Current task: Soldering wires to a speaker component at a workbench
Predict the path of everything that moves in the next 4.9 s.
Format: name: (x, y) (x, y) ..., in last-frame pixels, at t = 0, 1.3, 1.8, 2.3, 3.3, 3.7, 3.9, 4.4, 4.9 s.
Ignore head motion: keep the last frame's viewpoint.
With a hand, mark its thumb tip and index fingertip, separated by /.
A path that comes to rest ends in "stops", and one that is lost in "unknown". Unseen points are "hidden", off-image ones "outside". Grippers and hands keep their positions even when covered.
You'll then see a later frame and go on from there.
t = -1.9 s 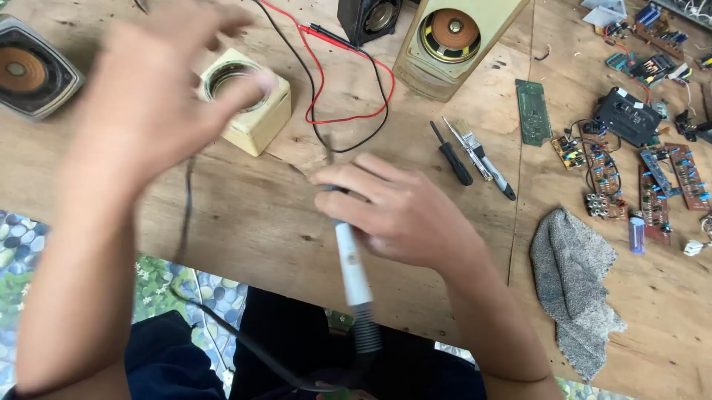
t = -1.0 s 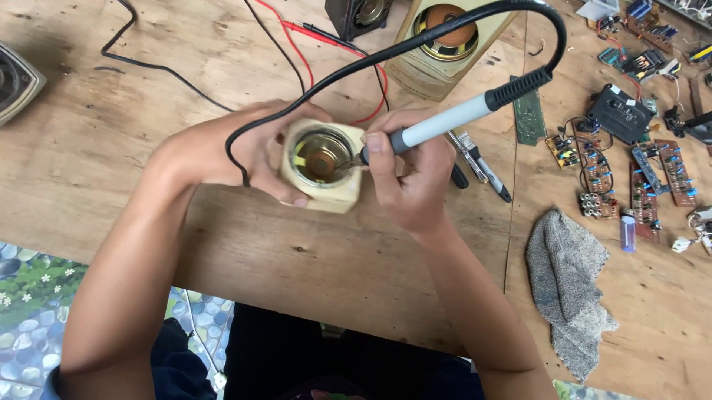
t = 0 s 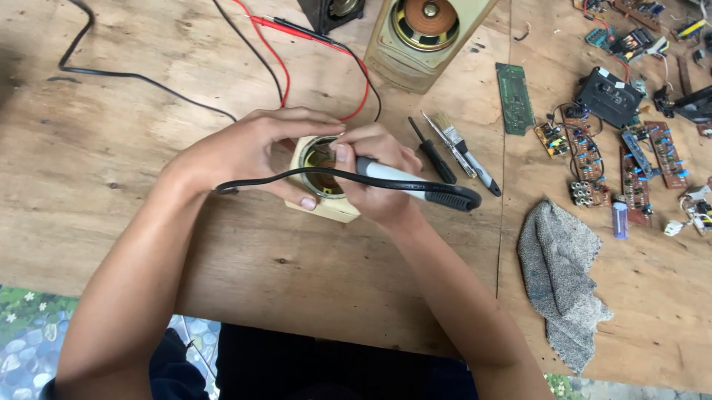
left hand: (310, 208)/(340, 130) (312, 206)/(340, 131) (314, 206)/(341, 131) (312, 206)/(341, 131) (219, 100)/(246, 70) outside (318, 371)/(324, 373) (299, 318)/(284, 326) (289, 311)/(273, 322)
right hand: (340, 147)/(347, 153) (337, 150)/(347, 156) (338, 150)/(348, 155) (349, 145)/(358, 152) (342, 147)/(353, 154) (356, 140)/(367, 153) (350, 142)/(362, 156) stops

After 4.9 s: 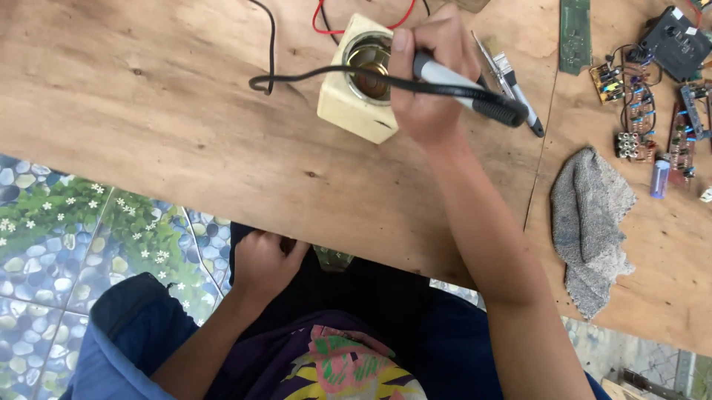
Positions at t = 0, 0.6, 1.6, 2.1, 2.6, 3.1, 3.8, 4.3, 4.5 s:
grey and black corded soldering iron: (447, 81) (442, 67) (446, 68) (448, 75) hidden hidden (474, 11) (469, 86) (497, 86)
small cream speaker box: (363, 78) (363, 78) (363, 78) (363, 78) (363, 78) (363, 78) (392, 73) (374, 81) (369, 83)
left hand: (307, 232)/(291, 242) (315, 234)/(311, 211) (313, 246)/(310, 219) (324, 240)/(313, 212) (320, 266)/(308, 252) (398, 186)/(400, 177) (425, 114)/(389, 12) (394, 129)/(384, 21) (376, 132)/(382, 15)
right hand: (405, 27)/(413, 50) (404, 24)/(407, 52) (402, 23)/(416, 69) (393, 41)/(403, 80) unknown

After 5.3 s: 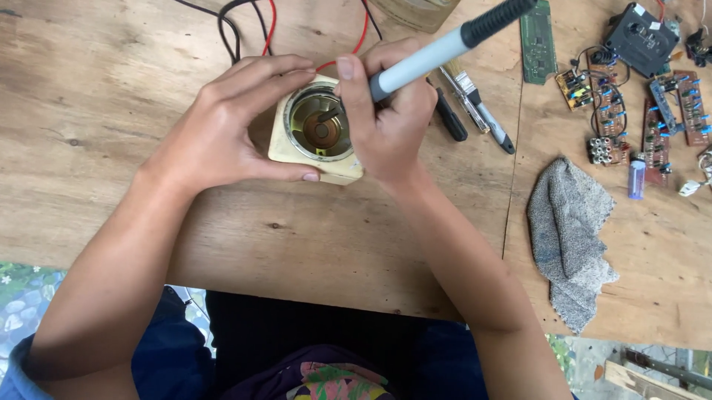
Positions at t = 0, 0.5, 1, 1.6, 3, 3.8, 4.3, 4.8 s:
grey and black corded soldering iron: (421, 63) (411, 82) (408, 87) (407, 87) (401, 83) (396, 90) (394, 96) (393, 107)
right hand: (347, 58)/(361, 81) (342, 67)/(360, 90) (340, 71)/(360, 94) (339, 72)/(360, 96) (333, 69)/(355, 96) (333, 72)/(357, 98) (335, 76)/(356, 102) (296, 144)/(347, 106)

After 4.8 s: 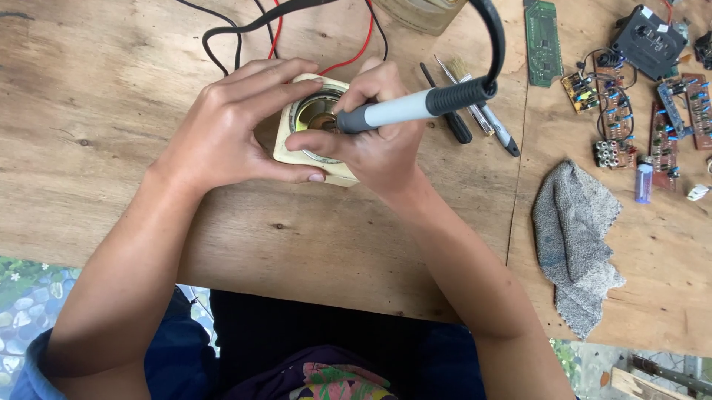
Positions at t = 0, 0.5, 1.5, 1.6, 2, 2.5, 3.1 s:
left hand: (325, 179)/(321, 84) (325, 179)/(322, 83) (326, 180)/(322, 84) (326, 180)/(322, 84) (326, 180)/(323, 84) (339, 194)/(314, 93) (290, 301)/(234, 279)
right hand: (298, 147)/(349, 110) (328, 101)/(352, 112) (343, 86)/(359, 105) (342, 87)/(358, 105) (341, 88)/(358, 106) (343, 87)/(361, 107) (334, 85)/(350, 106)

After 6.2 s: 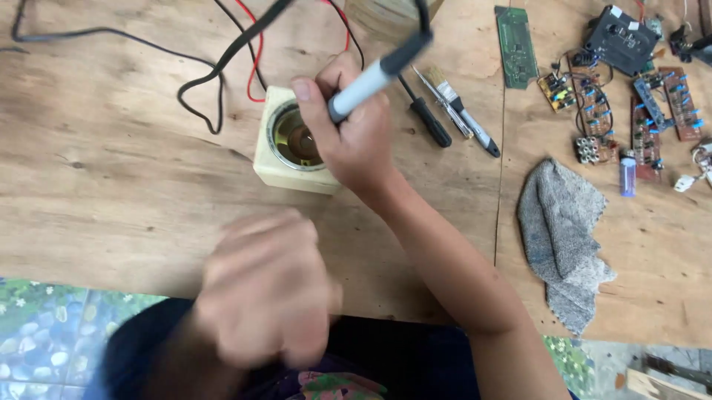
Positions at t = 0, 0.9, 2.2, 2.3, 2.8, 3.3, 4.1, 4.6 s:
grey and black corded soldering iron: (359, 91) (367, 45) (330, 78) (326, 55) (367, 82) (372, 122) (375, 116) (382, 108)
small cream speaker box: (297, 140) (313, 148) (295, 149) stops
left hand: (309, 285)/(284, 313) (337, 210)/(320, 88) (302, 200)/(321, 95) (295, 213)/(320, 89) (306, 196)/(320, 89) (307, 191)/(317, 93) stops
right hand: (302, 82)/(327, 107) (322, 102)/(326, 88) (299, 109)/(309, 106) (302, 98)/(308, 95) (296, 99)/(312, 90) (297, 114)/(314, 110) (303, 122)/(314, 111) (310, 121)/(320, 105)

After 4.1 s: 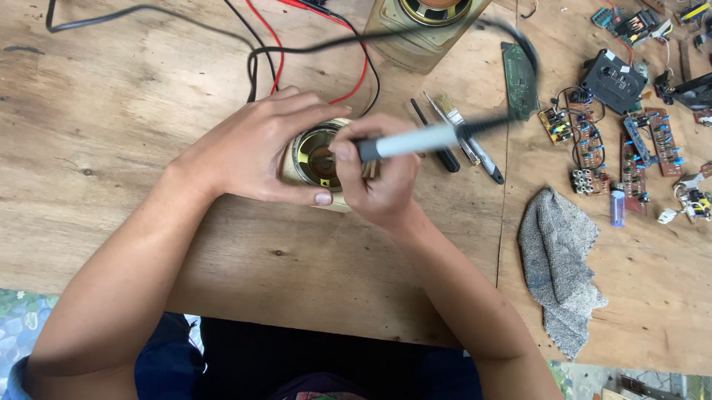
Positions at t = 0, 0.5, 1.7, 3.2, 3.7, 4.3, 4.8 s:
grey and black corded soldering iron: (414, 141) (418, 134) (426, 94) (415, 105) (405, 98) (417, 105) (393, 108)
right hand: (342, 142)/(353, 132) (348, 141)/(357, 126) (357, 113)/(368, 112) (345, 130)/(352, 128) (348, 124)/(358, 124) (349, 121)/(359, 115) (331, 130)/(345, 125)

